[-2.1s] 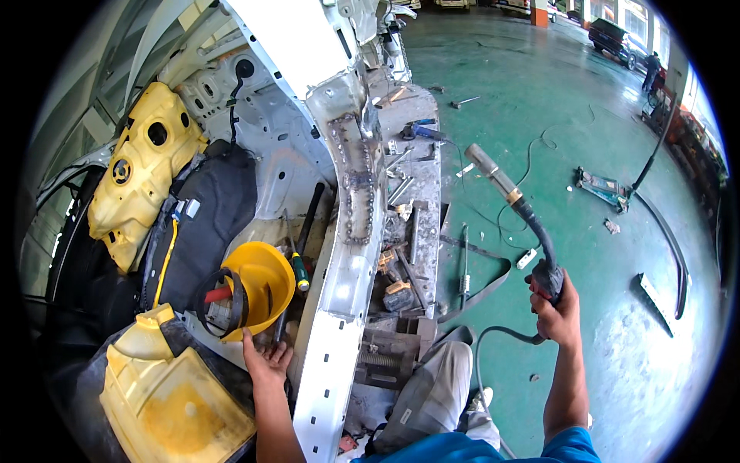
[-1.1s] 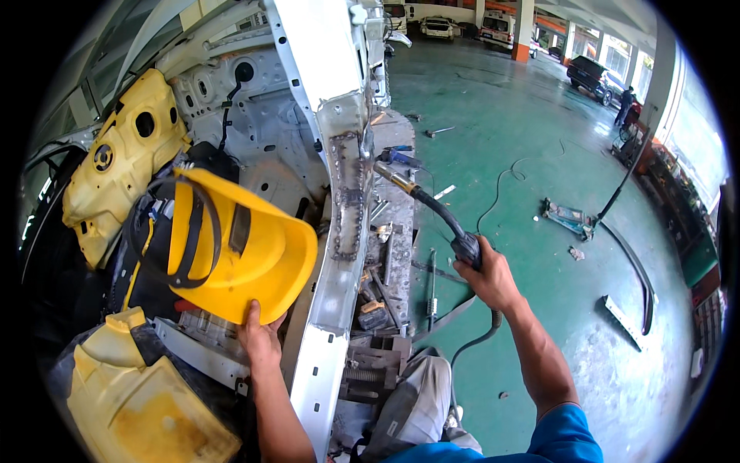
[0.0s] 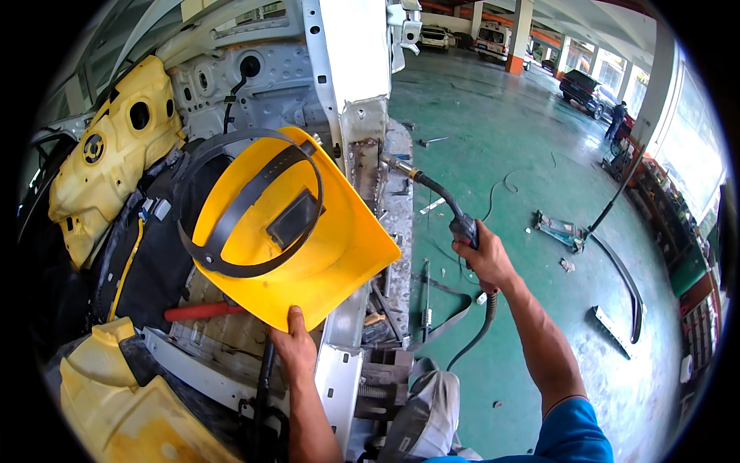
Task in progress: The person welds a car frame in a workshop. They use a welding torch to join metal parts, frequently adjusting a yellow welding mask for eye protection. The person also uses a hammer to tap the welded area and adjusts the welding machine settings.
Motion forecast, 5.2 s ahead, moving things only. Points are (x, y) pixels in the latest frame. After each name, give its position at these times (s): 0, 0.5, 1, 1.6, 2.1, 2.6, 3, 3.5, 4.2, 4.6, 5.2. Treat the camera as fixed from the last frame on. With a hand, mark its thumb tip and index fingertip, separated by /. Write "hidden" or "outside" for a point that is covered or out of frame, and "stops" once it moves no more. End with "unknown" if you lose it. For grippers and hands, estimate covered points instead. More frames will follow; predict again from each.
yellow welding mask: (289, 227) (314, 219) (369, 182) (370, 181) (244, 196) (303, 192) (367, 189) (375, 183) (371, 179) stops
MIG welding torch: (454, 211) (456, 211) (491, 283) (491, 284) (461, 217) (453, 214) (472, 236) (486, 283) stops
left hand: (295, 307)/(284, 300) (303, 302)/(294, 294) (329, 272)/(324, 261) (330, 271)/(327, 261) (259, 273)/(247, 264) (292, 272)/(286, 264) (327, 271)/(322, 263) (331, 270)/(329, 260) stops

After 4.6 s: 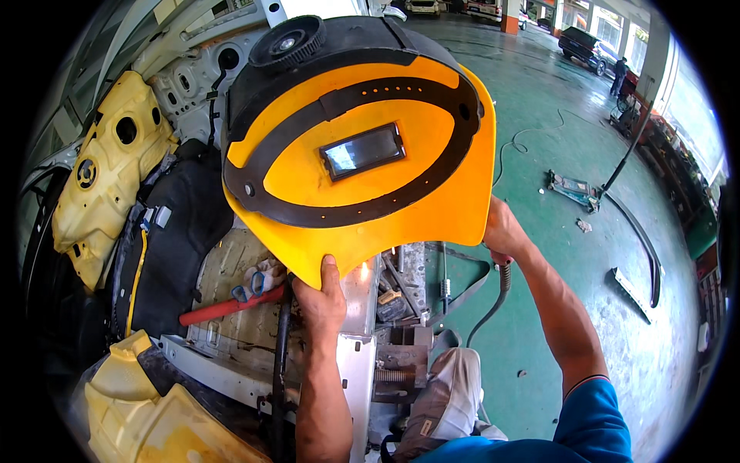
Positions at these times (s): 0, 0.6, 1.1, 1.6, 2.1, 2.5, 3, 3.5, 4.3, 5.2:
yellow welding mask: (361, 153) (360, 150) (364, 151) (362, 151) (321, 172) (255, 222) (256, 223) (248, 226) (262, 221) (277, 221)
MIG welding torch: (501, 256) (500, 260) (498, 258) (500, 261) (497, 176) (639, 278) (609, 258) (550, 248) (458, 211) (453, 205)
left hand: (331, 257)/(322, 244) (328, 256)/(326, 248) (330, 256)/(328, 248) (330, 258)/(324, 246) (312, 268)/(294, 256) (256, 273)/(245, 260) (267, 287)/(253, 274) (285, 298)/(265, 287) (291, 282)/(280, 273) (304, 286)/(294, 280)
right hand: (466, 215)/(472, 205) (469, 221)/(476, 211) (466, 216)/(473, 207) (468, 220)/(478, 214) (498, 209)/(507, 198) (624, 238)/(630, 235) (603, 272)/(608, 260) (544, 287)/(550, 271) (460, 251)/(472, 236) (453, 243)/(465, 234)

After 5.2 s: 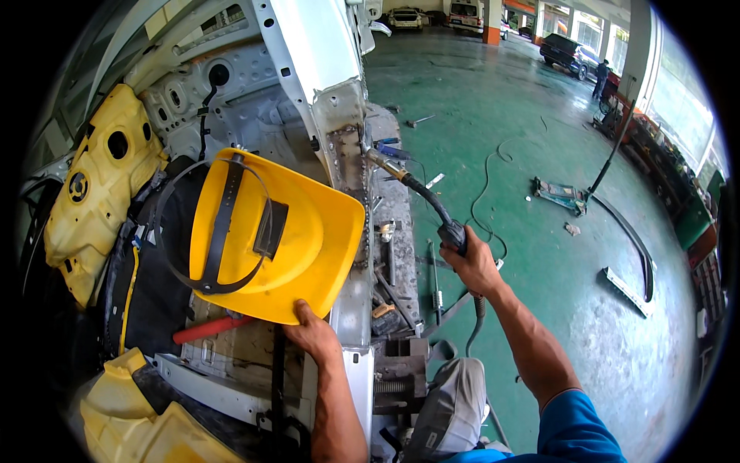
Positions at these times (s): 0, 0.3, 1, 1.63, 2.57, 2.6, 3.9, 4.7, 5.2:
yellow welding mask: (271, 236) (285, 221) (352, 178) (352, 178) (331, 201) (328, 202) (325, 192) (255, 223) (337, 184)
MIG welding torch: (443, 214) (443, 213) (471, 278) (473, 280) (472, 228) (466, 226) (476, 277) (442, 206) (475, 274)
left hand: (299, 300)/(288, 295) (307, 297)/(298, 291) (333, 285)/(326, 275) (334, 285)/(325, 274) (320, 286)/(308, 279) (319, 286)/(307, 280) (319, 286)/(307, 276) (288, 294)/(273, 286) (328, 286)/(317, 276)

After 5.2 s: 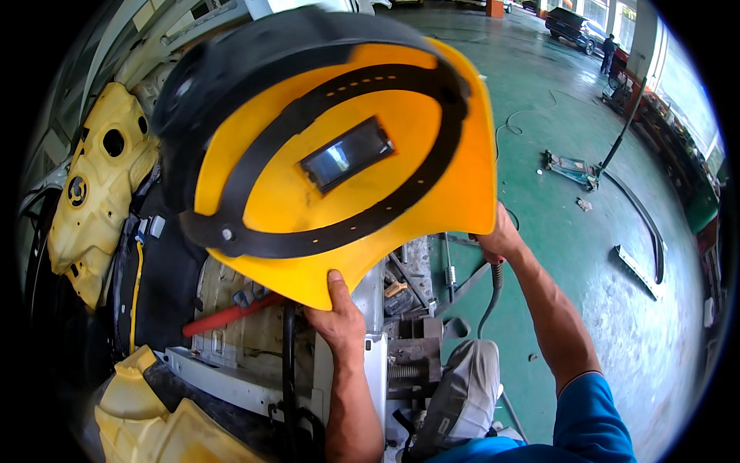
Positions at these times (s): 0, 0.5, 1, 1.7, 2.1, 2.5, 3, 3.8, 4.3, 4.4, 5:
yellow welding mask: (341, 160) (363, 156) (359, 163) (282, 249) (299, 242) (305, 214) (232, 204) (244, 203) (247, 203) (248, 201) (307, 162)
MIG welding torch: (493, 253) (492, 255) (500, 260) (509, 225) (532, 267) (537, 244) (481, 204) (460, 189) (459, 187) (457, 184) (466, 200)
left hand: (335, 272)/(324, 261) (347, 273)/(328, 258) (341, 275)/(330, 263) (286, 262)/(266, 255) (294, 256)/(276, 252) (282, 255)/(265, 254) (270, 278)/(258, 273) (280, 279)/(267, 273) (283, 280)/(271, 273) (282, 280)/(270, 272) (309, 268)/(301, 259)
right hand: (460, 217)/(469, 204) (467, 222)/(467, 213) (479, 227)/(482, 219) (496, 229)/(504, 220) (512, 244)/(517, 234) (521, 260)/(529, 241) (481, 244)/(491, 233) (460, 227)/(470, 218) (459, 224)/(467, 215) stops

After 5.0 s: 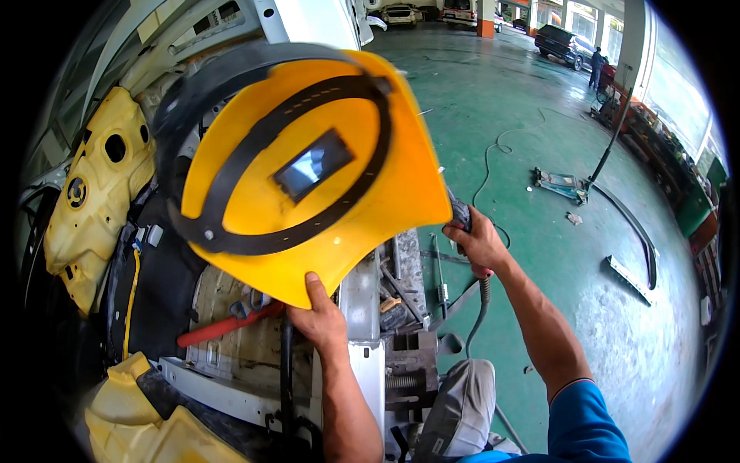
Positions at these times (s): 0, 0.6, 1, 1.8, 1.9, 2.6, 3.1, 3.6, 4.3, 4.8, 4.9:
yellow welding mask: (310, 174) (359, 160) (359, 160) (353, 162) (352, 162) (357, 163) (356, 165) (356, 165) (227, 222) (237, 220) (248, 210)
MIG welding torch: (458, 212) (481, 268) (482, 269) (480, 267) (479, 266) (480, 268) (480, 267) (483, 270) (457, 209) (446, 203) (444, 201)
left hand: (310, 274)/(302, 267) (330, 271)/(322, 261) (330, 271)/(327, 263) (328, 271)/(320, 260) (326, 271)/(323, 264) (329, 271)/(326, 262) (328, 271)/(326, 263) (329, 270)/(325, 261) (274, 285)/(256, 281) (278, 286)/(266, 281) (284, 285)/(272, 280)
right hand: (449, 231)/(456, 223) (452, 231)/(454, 216) (454, 232)/(457, 212) (450, 226)/(453, 216) (451, 227)/(455, 216) (448, 230)/(453, 211) (448, 229)/(456, 215) (453, 231)/(461, 225) (458, 243)/(468, 238) (448, 237)/(459, 231) (447, 237)/(458, 231)

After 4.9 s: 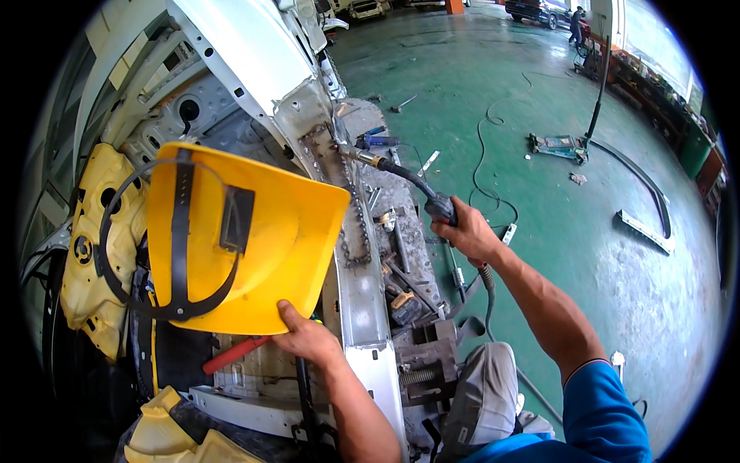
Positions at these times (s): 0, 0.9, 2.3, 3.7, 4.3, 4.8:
yellow welding mask: (237, 238) (328, 185) (328, 179) stops
MIG welding torch: (428, 191) (474, 255) stops
left hand: (283, 303)/(273, 300) (325, 283)/(312, 274) stops

